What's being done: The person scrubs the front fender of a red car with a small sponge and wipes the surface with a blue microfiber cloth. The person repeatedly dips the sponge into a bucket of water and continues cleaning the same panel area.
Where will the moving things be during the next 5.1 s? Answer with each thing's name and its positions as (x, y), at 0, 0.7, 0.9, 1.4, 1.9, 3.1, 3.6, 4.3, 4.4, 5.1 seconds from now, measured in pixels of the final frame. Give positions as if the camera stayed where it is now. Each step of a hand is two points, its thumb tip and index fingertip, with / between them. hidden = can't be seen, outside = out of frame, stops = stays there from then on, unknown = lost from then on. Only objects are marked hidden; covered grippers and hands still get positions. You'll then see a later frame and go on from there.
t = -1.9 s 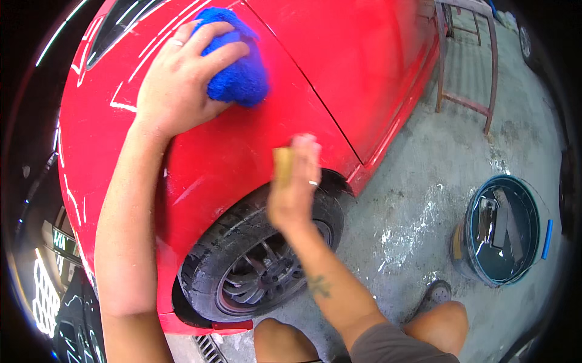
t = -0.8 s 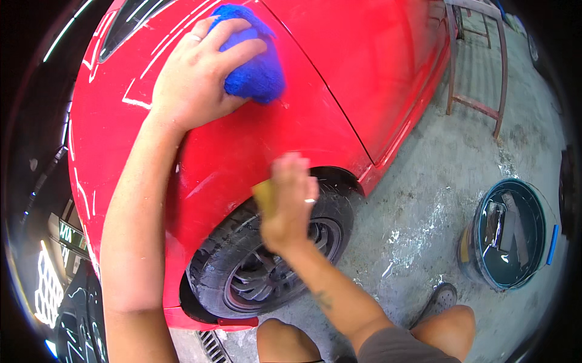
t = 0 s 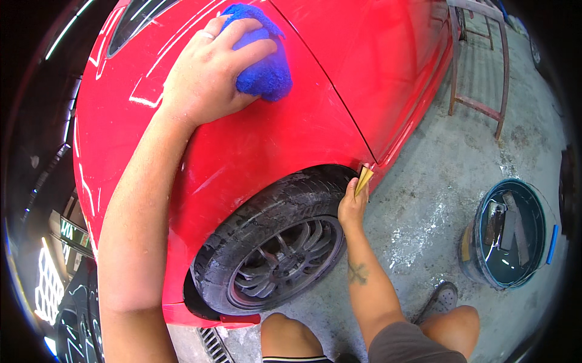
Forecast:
small yellow and black sponge: (364, 180) (304, 177) (363, 175) (376, 165) (371, 174) (313, 149) (367, 168) (345, 148) (371, 160) (377, 160)
left hand: (246, 81)/(272, 44) (237, 82)/(266, 47) (237, 84)/(267, 48) (235, 83)/(265, 46) (237, 78)/(268, 43) (232, 85)/(265, 47) (241, 82)/(275, 45) (233, 83)/(265, 46) (242, 83)/(272, 44) (241, 82)/(273, 45)
right hand: (354, 178)/(366, 165) (294, 178)/(318, 151) (353, 171)/(361, 166) (365, 163)/(365, 161) (362, 170)/(369, 165) (307, 145)/(324, 120) (359, 167)/(369, 161) (335, 150)/(354, 136) (363, 157)/(369, 153) (366, 158)/(369, 154)

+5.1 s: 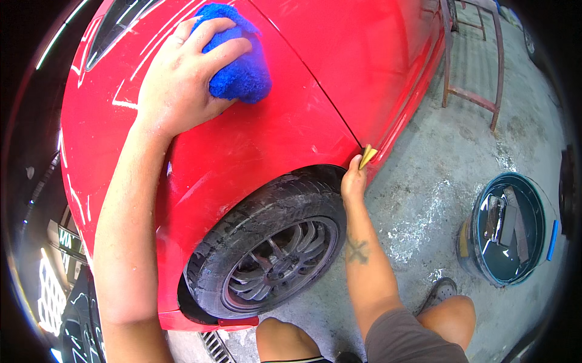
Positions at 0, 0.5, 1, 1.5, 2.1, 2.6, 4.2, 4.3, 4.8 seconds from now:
blue microfiber cloth: (236, 55) (232, 59) (232, 59) (232, 58) (223, 59) (228, 62) (186, 15) (191, 38) (339, 129)
small yellow and black sponge: (366, 157) (363, 162) (365, 169) (360, 170) (259, 204) (312, 179) hidden hidden hidden
left hand: (216, 88)/(245, 48) (214, 88)/(244, 48) (215, 88)/(242, 48) (222, 91)/(244, 49) (212, 92)/(231, 50) (224, 96)/(242, 58) (201, 48)/(211, 25) (209, 68)/(207, 38) (349, 160)/(349, 153)
right hand: (354, 155)/(358, 151) (353, 161)/(362, 153) (356, 166)/(360, 164) (348, 170)/(360, 161) (263, 202)/(264, 165) (297, 184)/(316, 158) unknown

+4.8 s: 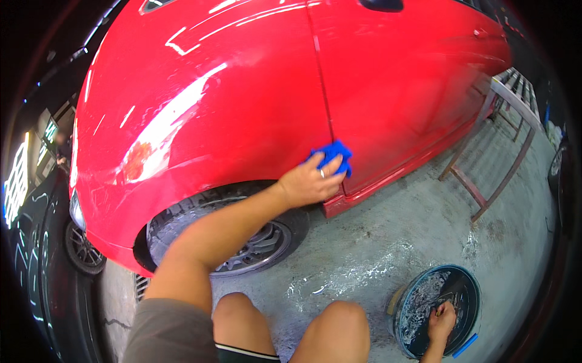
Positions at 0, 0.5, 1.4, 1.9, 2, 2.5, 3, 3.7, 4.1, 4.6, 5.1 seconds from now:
blue microfiber cloth: (332, 160) (339, 108) (180, 13) (181, 16) (178, 16) (174, 21) (190, 11) (188, 10) (189, 11) (188, 10) (191, 16)
small yellow and black sponge: hidden hidden (296, 70) (286, 21) (286, 83) (274, 34) (298, 2) (295, 5) (298, 11) outside outside
left hand: (328, 189)/(330, 184) (326, 137)/(332, 132) (193, 46)/(195, 7) (189, 49)/(193, 9) (185, 49)/(189, 10) (181, 54)/(185, 14) (204, 44)/(201, 8) (203, 43)/(201, 8) (203, 45)/(200, 10) (203, 45)/(199, 9) (198, 53)/(198, 10)
right hand: (436, 314)/(441, 314) (438, 304)/(441, 300) (304, 91)/(299, 53) (280, 44)/(296, 9) (280, 86)/(295, 48) (272, 48)/(285, 13) (301, 22)/outside (303, 28)/(308, 2) (303, 42)/(309, 13) (298, 12)/outside (283, 28)/outside

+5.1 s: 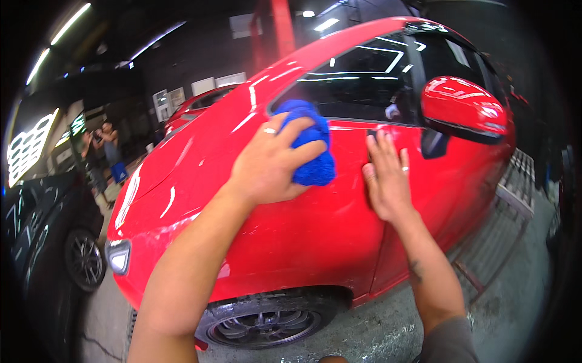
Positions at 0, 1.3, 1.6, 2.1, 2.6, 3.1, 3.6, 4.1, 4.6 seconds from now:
blue microfiber cloth: (307, 143) (294, 141) (297, 141) (299, 139) stops
left hand: (303, 180)/(319, 146) (284, 175)/(307, 142) (287, 173)/(309, 141) (295, 173)/(312, 140) (295, 169)/(313, 138) (295, 164)/(313, 135) stops
right hand: (364, 171)/(368, 142) outside outside outside outside outside outside outside outside

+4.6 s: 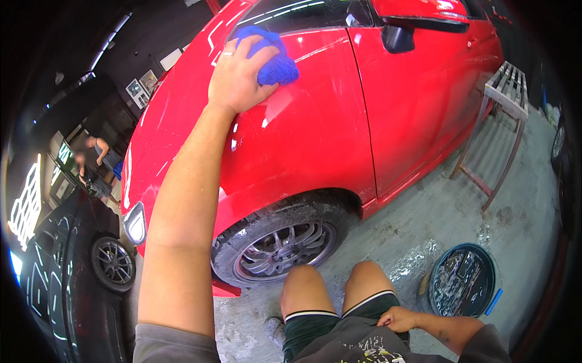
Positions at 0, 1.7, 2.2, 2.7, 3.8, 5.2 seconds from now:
blue microfiber cloth: (269, 57) (310, 91) (259, 64) (260, 60) (257, 68) (256, 66)
left hand: (271, 81)/(278, 51) (303, 116)/(317, 106) (271, 93)/(275, 56) (273, 87)/(267, 44) (260, 93)/(258, 50) (260, 93)/(259, 49)
right hand: (380, 332)/(376, 332) (468, 298)/(469, 292) unknown

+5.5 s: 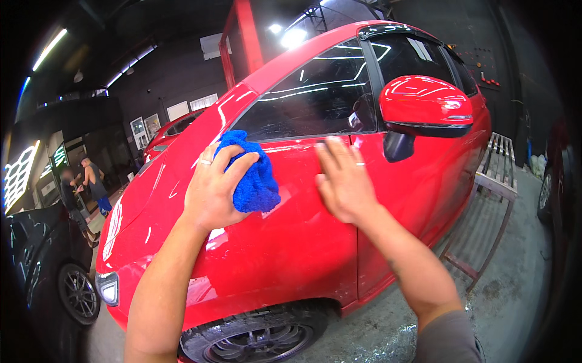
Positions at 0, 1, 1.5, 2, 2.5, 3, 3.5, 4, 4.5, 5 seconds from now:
small yellow and black sponge: (328, 153) (337, 149) (334, 151) (333, 151) (336, 163) (322, 164) (337, 158) (302, 154) (331, 145) (335, 234)
right hand: (320, 176)/(323, 144) (338, 178)/(326, 146) (341, 169)/(335, 145) (335, 170)/(341, 142) (341, 182)/(340, 150) (332, 187)/(331, 154) (344, 180)/(343, 149) (312, 181)/(312, 148) (328, 165)/(328, 137) (327, 257)/(332, 230)

